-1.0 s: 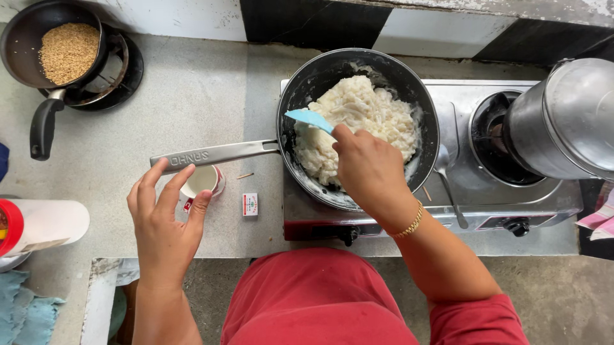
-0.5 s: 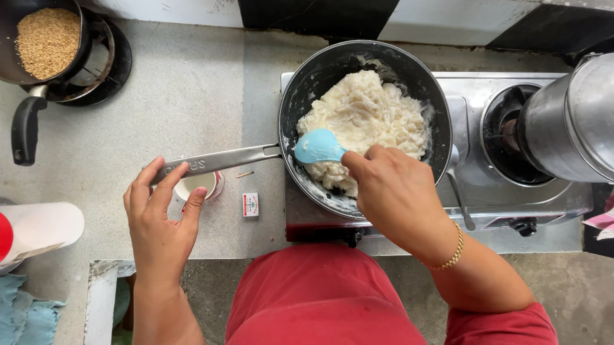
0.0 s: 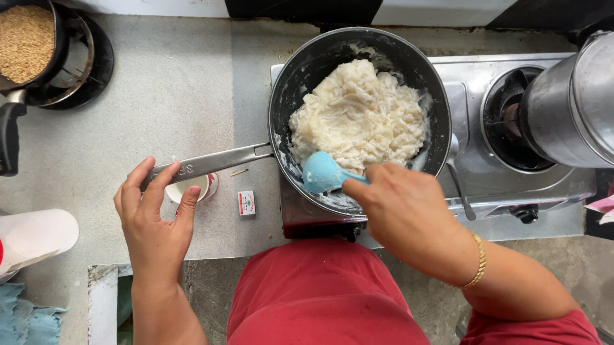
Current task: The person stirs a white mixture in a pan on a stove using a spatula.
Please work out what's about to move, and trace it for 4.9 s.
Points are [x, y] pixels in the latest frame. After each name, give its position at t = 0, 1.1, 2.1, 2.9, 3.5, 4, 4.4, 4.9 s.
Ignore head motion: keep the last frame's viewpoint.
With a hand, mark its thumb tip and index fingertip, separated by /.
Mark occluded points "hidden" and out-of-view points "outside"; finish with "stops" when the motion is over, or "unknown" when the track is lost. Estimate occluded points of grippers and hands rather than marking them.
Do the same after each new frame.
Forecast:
light blue spatula: [331, 174] [367, 197] [357, 198] [424, 150] [421, 98] [398, 105] [364, 108] [384, 135]
left hand: [203, 192]/[180, 169] [202, 184]/[181, 162] [201, 183]/[180, 164] [201, 186]/[183, 158] stops
right hand: [375, 202]/[358, 192] [421, 228]/[397, 213] [407, 198]/[401, 193] [444, 146]/[472, 147] [444, 94]/[459, 94] [410, 126]/[416, 126] [369, 150]/[375, 137] [415, 179]/[409, 158]

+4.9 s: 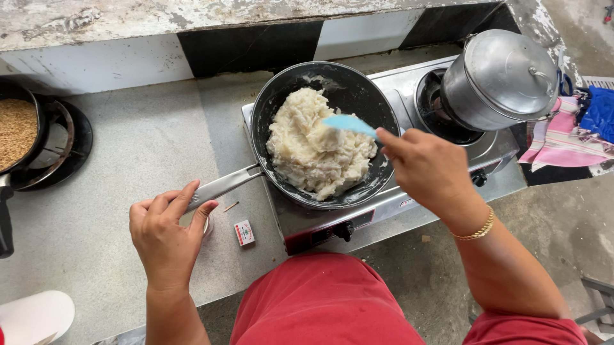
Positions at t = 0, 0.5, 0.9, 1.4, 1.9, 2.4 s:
light blue spatula: [355, 126] [333, 132] [368, 98] [325, 97] [334, 115] [372, 150]
right hand: [387, 150]/[378, 137] [352, 131]/[359, 133] [391, 110]/[395, 111] [342, 94]/[333, 99] [365, 99]/[352, 106] [419, 146]/[399, 144]

